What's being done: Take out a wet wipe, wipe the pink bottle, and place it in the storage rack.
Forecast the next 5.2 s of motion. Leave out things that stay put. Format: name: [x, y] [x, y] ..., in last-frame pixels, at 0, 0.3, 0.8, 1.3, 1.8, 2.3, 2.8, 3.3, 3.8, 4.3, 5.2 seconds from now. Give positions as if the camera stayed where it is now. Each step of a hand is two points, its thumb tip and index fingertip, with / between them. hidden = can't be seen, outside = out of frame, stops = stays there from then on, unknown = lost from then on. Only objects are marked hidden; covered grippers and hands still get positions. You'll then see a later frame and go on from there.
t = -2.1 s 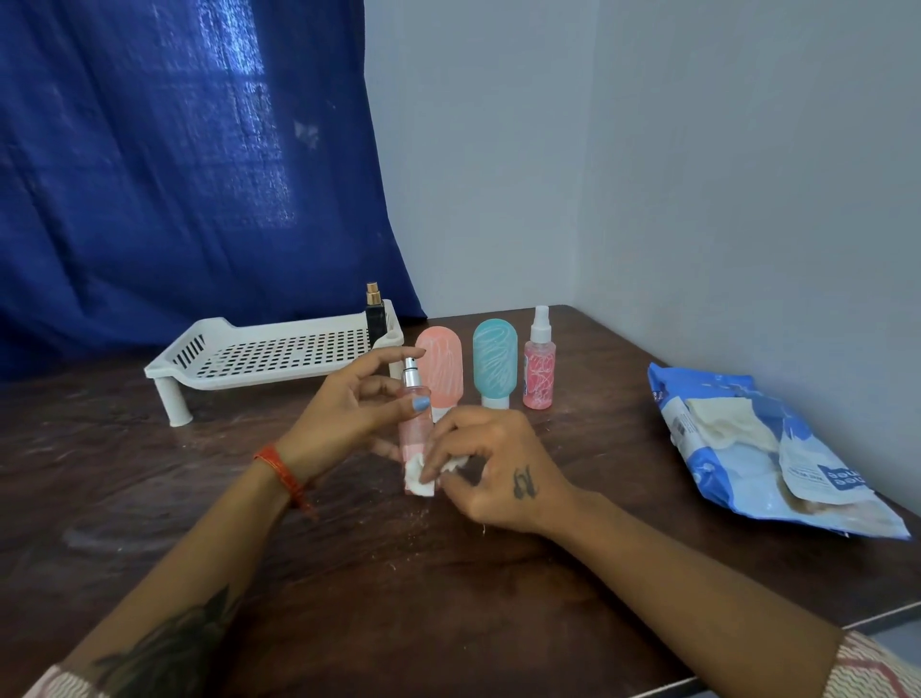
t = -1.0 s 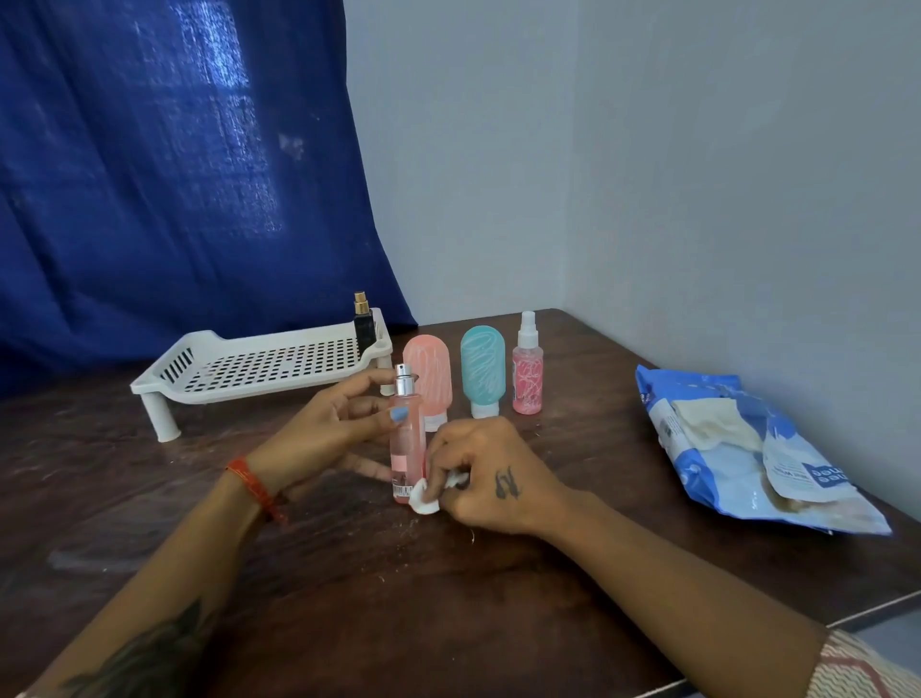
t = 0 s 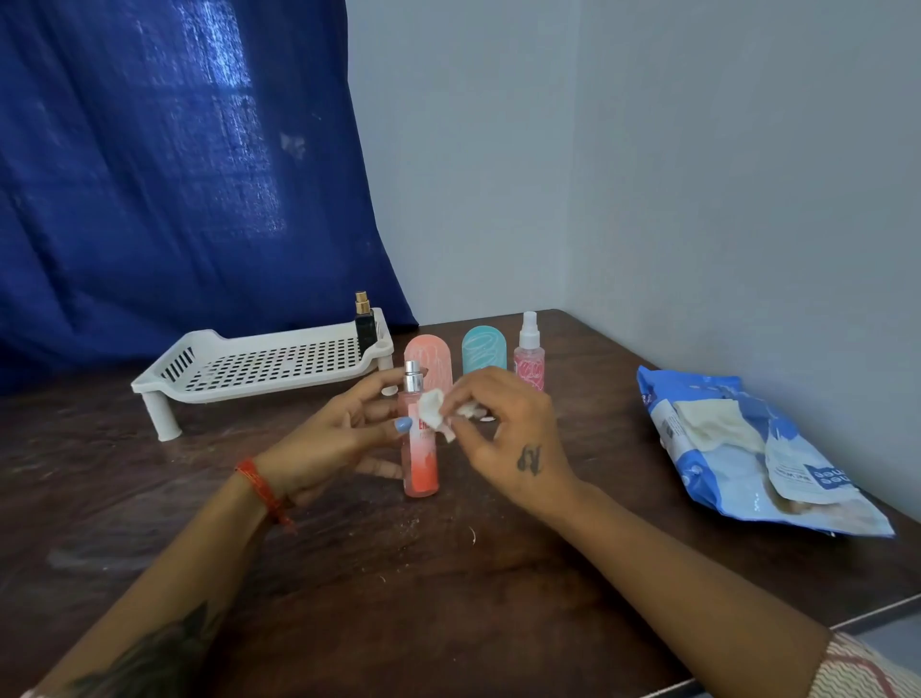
coral pink mist bottle with silver nozzle: [419, 440] [417, 440] [416, 436] [430, 445] [435, 444] [433, 447] [439, 443] [434, 443] stops
crumpled white wet wipe: [436, 412] [434, 433] [429, 475] [425, 402] [460, 378] [461, 388] [463, 399] [464, 410] [443, 388] [440, 374] [445, 379]
left hand: [423, 425]/[424, 373] [426, 431]/[426, 372] [421, 439]/[429, 380] [437, 443]/[440, 388] [441, 448]/[445, 380] [440, 448]/[440, 365] [443, 451]/[440, 368] [442, 452]/[438, 367] [438, 447]/[434, 367] [439, 448]/[434, 367] [434, 448]/[429, 361]
right hand: [448, 417]/[444, 410] [441, 442]/[433, 431] [442, 466]/[428, 466] [453, 403]/[436, 392] [467, 371]/[464, 354] [451, 386]/[428, 383] [435, 346]/[458, 361] [461, 380]/[449, 387] [459, 435]/[432, 400] [446, 380]/[444, 343] [444, 367]/[444, 355]

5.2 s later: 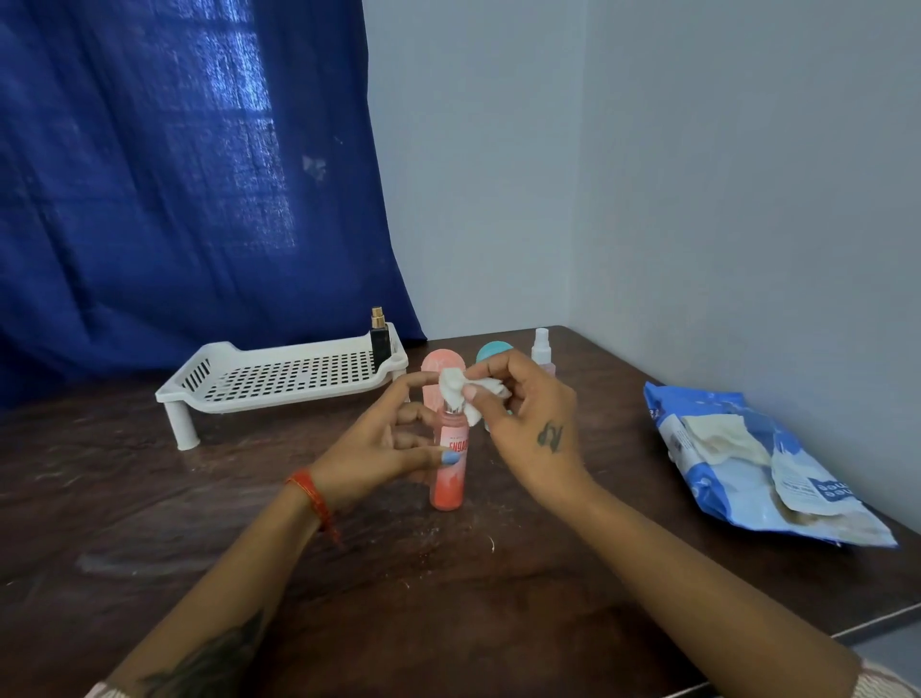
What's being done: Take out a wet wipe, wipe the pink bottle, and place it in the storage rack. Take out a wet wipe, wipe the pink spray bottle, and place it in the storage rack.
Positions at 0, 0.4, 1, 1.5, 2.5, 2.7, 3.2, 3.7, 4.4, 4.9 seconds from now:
coral pink mist bottle with silver nozzle: [450, 453] [451, 451] [450, 449] [443, 427] [427, 431] [396, 377] [332, 319] [342, 347] stops
crumpled white wet wipe: [466, 391] [449, 402] [483, 432] [485, 455] [487, 486] stops
left hand: [455, 458]/[448, 374] [452, 458]/[449, 377] [452, 459]/[448, 378] [445, 435]/[434, 362] [435, 437]/[419, 362] [384, 377]/[370, 342] [334, 368]/[297, 348] [344, 375]/[310, 354] [345, 372]/[312, 348] [400, 380]/[370, 339]
right hand: [465, 380]/[465, 369] [471, 414]/[461, 405] [472, 426]/[470, 410] [495, 463]/[485, 458] [437, 428]/[406, 401] [419, 378]/[389, 351] [346, 312]/[326, 293] [349, 329]/[330, 320] [350, 326]/[323, 293] [466, 313]/[458, 277]

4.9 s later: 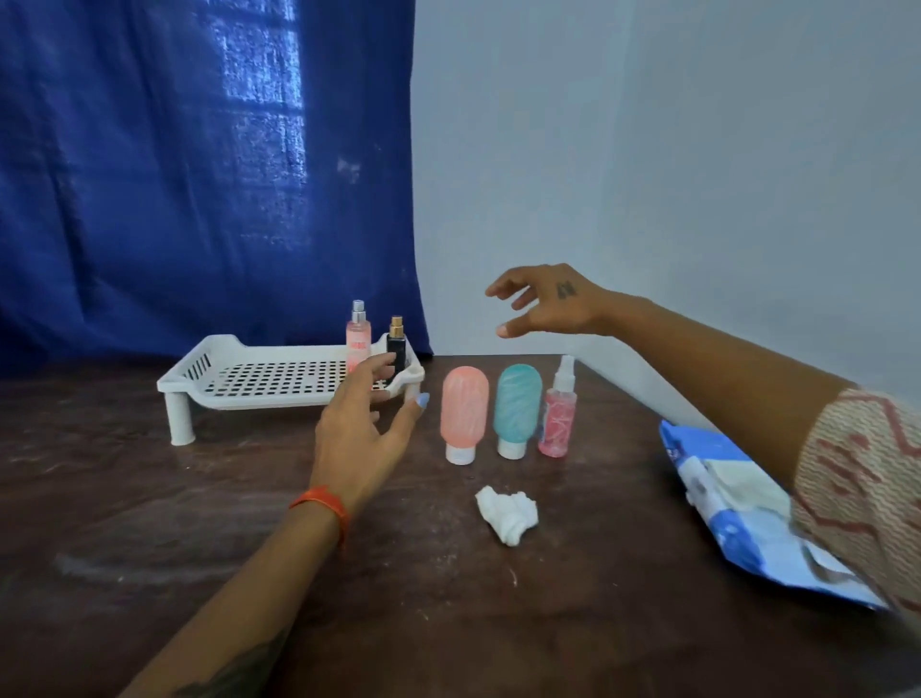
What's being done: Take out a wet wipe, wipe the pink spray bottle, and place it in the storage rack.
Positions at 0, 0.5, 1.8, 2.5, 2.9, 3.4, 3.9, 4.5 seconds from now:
crumpled white wet wipe: [507, 514] [507, 514] [507, 514] [500, 443] [488, 471] [487, 448] [481, 446] [481, 461]
pink spray bottle with white nozzle: [558, 414] [562, 416] [459, 471] stops
left hand: [426, 394]/[398, 348] [456, 422]/[436, 363] [471, 420]/[468, 380] [456, 419]/[460, 395] [454, 418]/[461, 392] [459, 419]/[467, 399] [458, 420]/[464, 399] [463, 420]/[465, 374]
right hand: [496, 332]/[489, 294] [561, 394]/[561, 366] [452, 444]/[463, 381] [483, 421]/[489, 410] [476, 462]/[473, 448] [471, 454]/[478, 424] [475, 444]/[470, 425] [478, 458]/[474, 443]

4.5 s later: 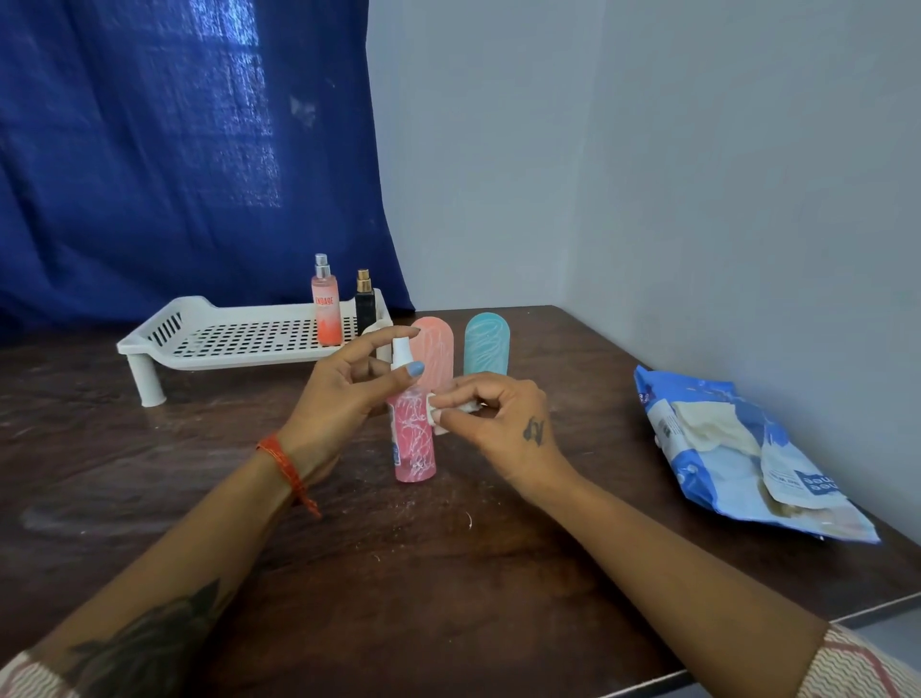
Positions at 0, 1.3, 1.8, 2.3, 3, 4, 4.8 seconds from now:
crumpled white wet wipe: [439, 410] [453, 401] [452, 397] [445, 394] [449, 394] [445, 402] [448, 393]
right hand: [437, 408]/[432, 392] [433, 400]/[435, 382] [437, 393]/[438, 375] [432, 393]/[439, 374] [435, 392]/[441, 372] [433, 398]/[438, 385] [438, 391]/[436, 374]

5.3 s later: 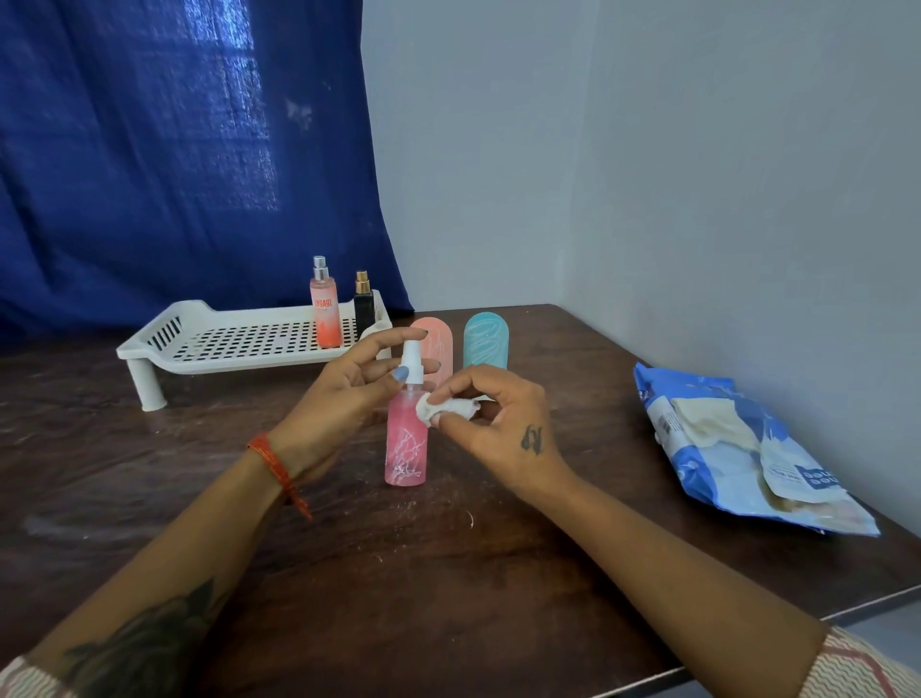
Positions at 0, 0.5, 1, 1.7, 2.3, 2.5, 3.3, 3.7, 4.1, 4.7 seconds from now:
crumpled white wet wipe: [445, 409] [444, 424] [449, 418] [442, 424] [440, 413] [439, 428] [444, 428] [444, 432] [442, 436] [447, 442]
left hand: [415, 370]/[427, 332] [408, 367]/[421, 330] [409, 363]/[416, 326] [411, 365]/[413, 327] [412, 367]/[407, 334] stops
right hand: [429, 403]/[429, 390] [424, 418]/[426, 407] [425, 413]/[430, 405] [420, 421]/[425, 407] [421, 412]/[428, 397] [416, 425]/[419, 410] [425, 424]/[428, 414] [425, 429]/[429, 420] [420, 431]/[425, 422] [425, 440]/[426, 433]

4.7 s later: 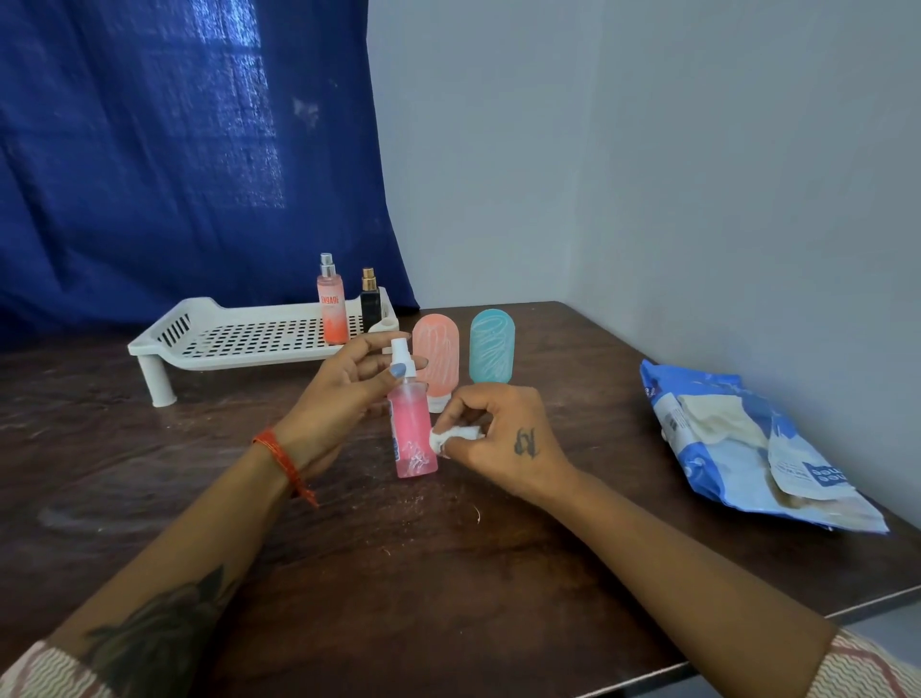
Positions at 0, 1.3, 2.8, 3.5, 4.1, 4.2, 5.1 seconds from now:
crumpled white wet wipe: [453, 438] [448, 445] [443, 474] [445, 470] [442, 421] [444, 453] [427, 390]
right hand: [432, 436]/[433, 429] [427, 443]/[424, 439] [424, 469]/[426, 460] [440, 481]/[427, 481] [438, 419]/[433, 408] [443, 452]/[437, 447] [434, 380]/[431, 374]

